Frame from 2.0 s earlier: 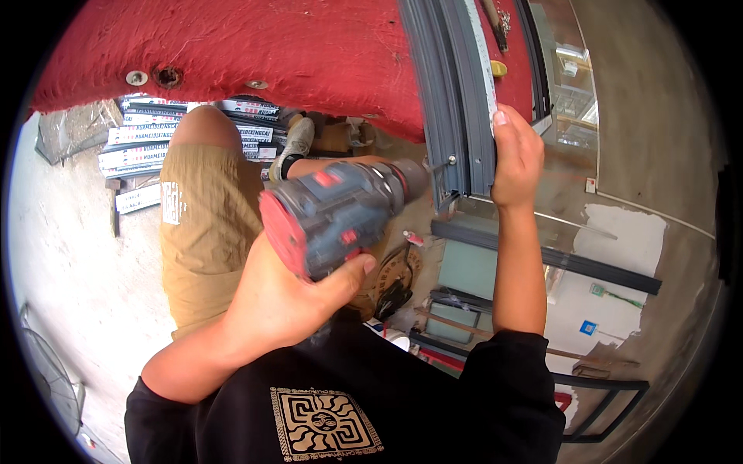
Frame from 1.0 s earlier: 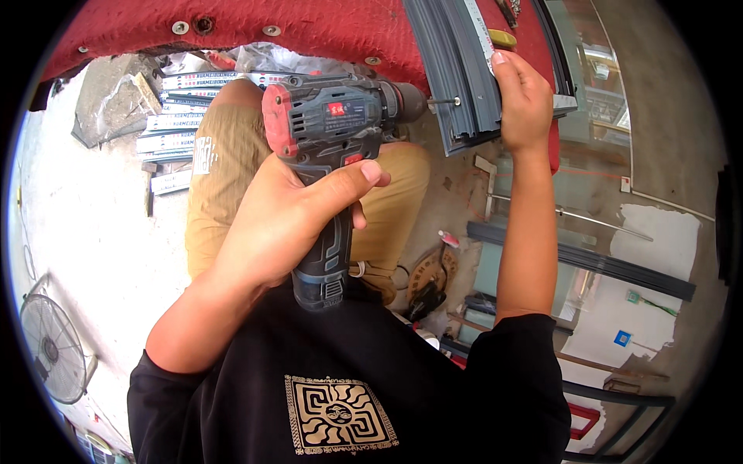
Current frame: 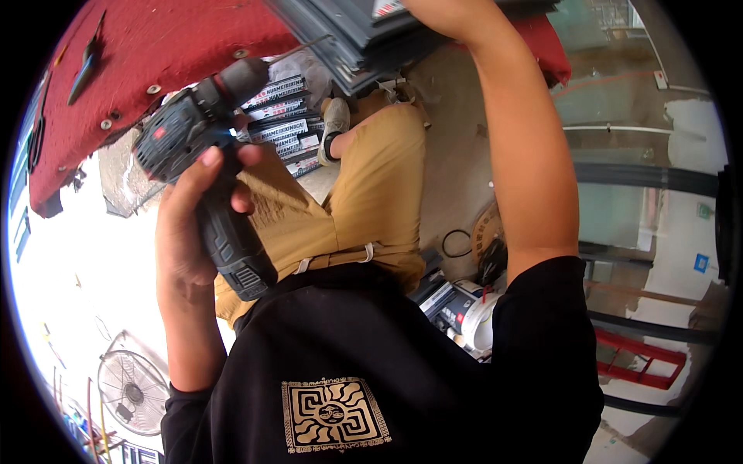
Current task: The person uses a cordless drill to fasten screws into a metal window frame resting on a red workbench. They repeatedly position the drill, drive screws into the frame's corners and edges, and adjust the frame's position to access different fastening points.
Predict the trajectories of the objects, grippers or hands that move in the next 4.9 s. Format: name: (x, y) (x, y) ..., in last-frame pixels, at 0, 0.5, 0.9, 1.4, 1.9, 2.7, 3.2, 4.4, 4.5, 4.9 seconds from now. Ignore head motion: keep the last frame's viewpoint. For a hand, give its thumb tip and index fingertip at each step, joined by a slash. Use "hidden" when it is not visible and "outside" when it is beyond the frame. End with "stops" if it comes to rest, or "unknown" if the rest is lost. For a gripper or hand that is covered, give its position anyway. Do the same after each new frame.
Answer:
gray and red cordless drill: (195, 142) (185, 135) (180, 136) (189, 136) (195, 135) (193, 210) (479, 212) (429, 170) stops
dark gray metal window frame: (366, 29) (352, 32) (348, 27) (355, 18) (359, 9) outside outside outside outside (342, 2)
left hand: (208, 150)/(231, 138) (185, 148)/(209, 131) (176, 148)/(205, 125) (199, 150)/(222, 137) (221, 156)/(237, 136) (250, 273)/(237, 189) (355, 290)/(392, 153) outside outside outside
right hand: outside outside outside outside (423, 1)/outside (344, 193)/(385, 86) (414, 220)/(424, 187) (403, 194)/(418, 167) (401, 193)/(416, 166) (397, 192)/(410, 166)

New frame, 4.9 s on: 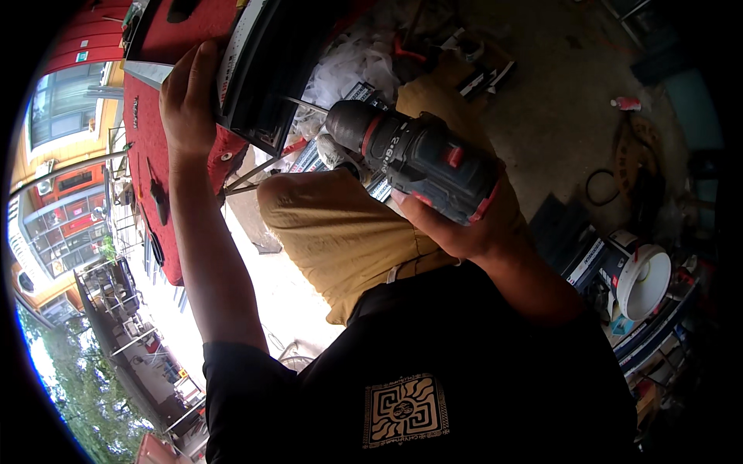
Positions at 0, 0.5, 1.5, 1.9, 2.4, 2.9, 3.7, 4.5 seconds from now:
gray and red cordless drill: (430, 160) (433, 155) (437, 157) (438, 148) (450, 161) (517, 139) outside outside
dark gray metal window frame: (253, 64) (254, 65) (252, 63) (252, 68) (262, 77) (253, 78) (270, 56) (282, 63)
left hand: (209, 61)/(214, 38) (214, 64)/(214, 35) (211, 62)/(213, 35) (215, 64)/(215, 34) (221, 60)/(222, 34) (184, 59)/(218, 42) (196, 46)/(218, 43) (204, 44)/(221, 42)
right hand: (398, 203)/(402, 167) (398, 207)/(407, 178) (396, 207)/(401, 174) (405, 196)/(402, 173) (417, 196)/(410, 172) (452, 171)/(446, 134) outside (329, 38)/outside

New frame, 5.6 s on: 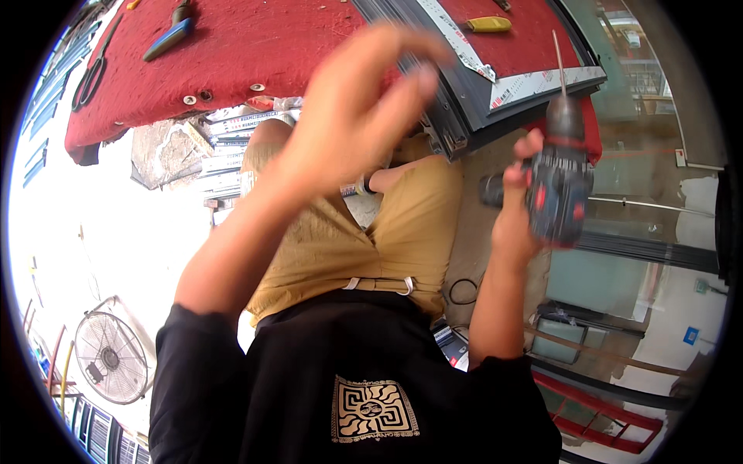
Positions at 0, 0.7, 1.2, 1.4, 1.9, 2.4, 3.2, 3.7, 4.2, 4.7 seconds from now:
gray and red cordless drill: (557, 186) (280, 231) (284, 233) (305, 211) (330, 193) (325, 181) (315, 166) (317, 171) (323, 184) (323, 187)
dark gray metal window frame: (470, 84) (470, 84) (440, 59) (442, 61) (444, 62) (443, 64) stops
left hand: (427, 85)/(440, 60) (264, 319)/(304, 202) (304, 289)/(338, 253) (328, 257)/(347, 213) (359, 237)/(371, 197) (349, 220)/(365, 196) (343, 188)/(354, 186) (348, 192)/(358, 189) (357, 216)/(362, 195) (357, 221)/(359, 198)
right hand: (513, 164)/(537, 139) (461, 151)/(477, 104) (458, 48)/(460, 40) (458, 50)/(464, 55) (462, 48)/(466, 54) (459, 48)/(464, 55) (457, 50)/(470, 61) stops

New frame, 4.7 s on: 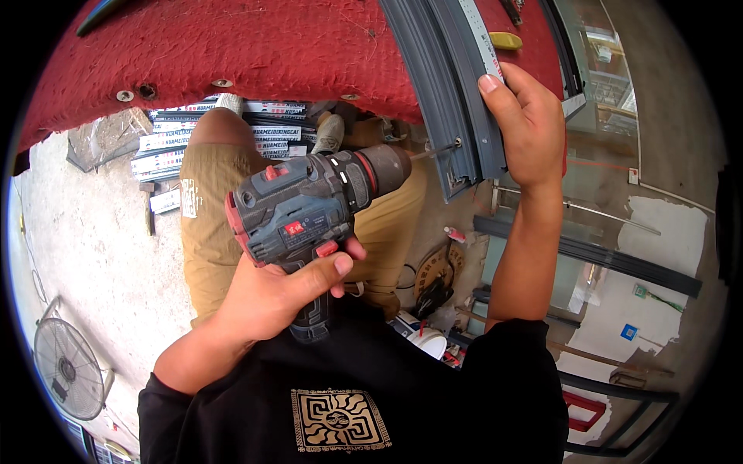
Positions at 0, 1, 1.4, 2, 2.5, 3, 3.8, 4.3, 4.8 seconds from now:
gray and red cordless drill: (302, 215) (334, 227) (329, 217) (338, 229) (336, 229) (330, 227) (344, 234) stops
left hand: (345, 261)/(343, 229) (341, 274)/(346, 226) (340, 271)/(346, 224) (345, 274)/(358, 237) (369, 280)/(365, 240) (376, 272)/(366, 236) (374, 270)/(374, 234) (380, 276)/(381, 248) (379, 294)/(372, 252)
right hand: (484, 77)/(486, 90) (487, 76)/(484, 83) (490, 76)/(483, 74) stops

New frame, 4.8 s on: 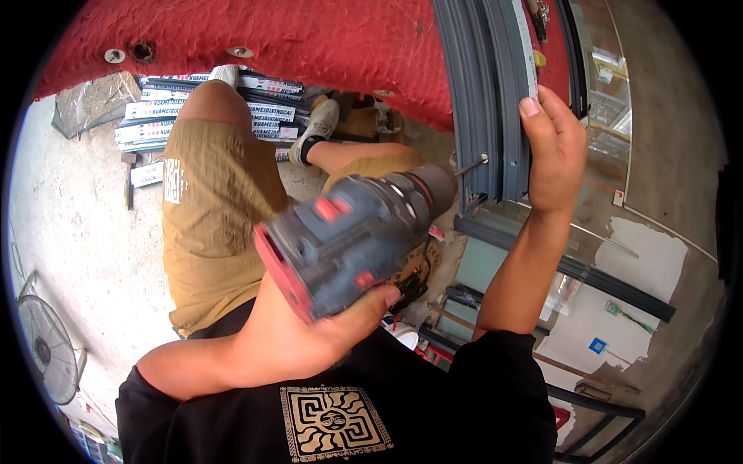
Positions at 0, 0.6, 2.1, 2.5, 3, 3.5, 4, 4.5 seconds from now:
gray and red cordless drill: (351, 238) (342, 234) (359, 257) (377, 262) (373, 253) (396, 286) (359, 217) (335, 195)
dark gray metal window frame: (492, 93) (490, 93) (493, 89) (498, 85) (504, 83) (506, 85) (506, 87) (495, 92)
left hand: (384, 305)/(379, 261) (392, 291)/(382, 255) (368, 304)/(371, 276) (366, 306)/(374, 272) (354, 292)/(361, 244) (370, 312)/(374, 240) (353, 271)/(363, 221) (352, 271)/(358, 215)
right hand: (525, 100)/(511, 90) (525, 97)/(511, 87) (529, 99)/(515, 87) (535, 103)/(520, 88) (538, 105)/(524, 89) (543, 107)/(528, 93) (540, 108)/(523, 93) (498, 202)/(537, 91)

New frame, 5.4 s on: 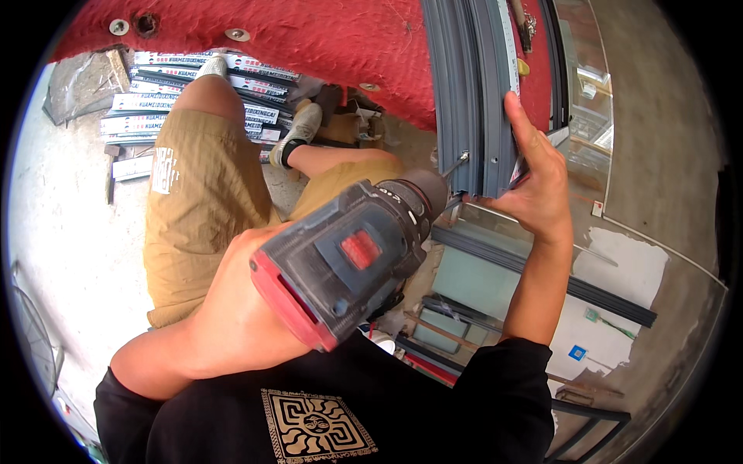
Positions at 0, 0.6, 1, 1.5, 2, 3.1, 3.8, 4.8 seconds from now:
gray and red cordless drill: (348, 255) (329, 235) (333, 235) (333, 232) (325, 223) (328, 204) (328, 200) (295, 214)
dark gray metal window frame: (476, 90) (473, 91) (475, 90) (476, 93) (475, 93) (478, 89) (482, 89) (476, 111)
left hand: (343, 299)/(356, 267) (366, 287)/(360, 244) (348, 282)/(361, 243) (353, 284)/(362, 245) (359, 278)/(355, 232) (352, 261)/(355, 219) (364, 265)/(366, 225) (342, 263)/(345, 233)
right hand: (471, 193)/(506, 89) (472, 196)/(506, 89) (475, 193)/(504, 93) (473, 193)/(505, 90) (473, 192)/(505, 91) (468, 200)/(506, 92) (471, 199)/(509, 93) (457, 186)/(498, 86)

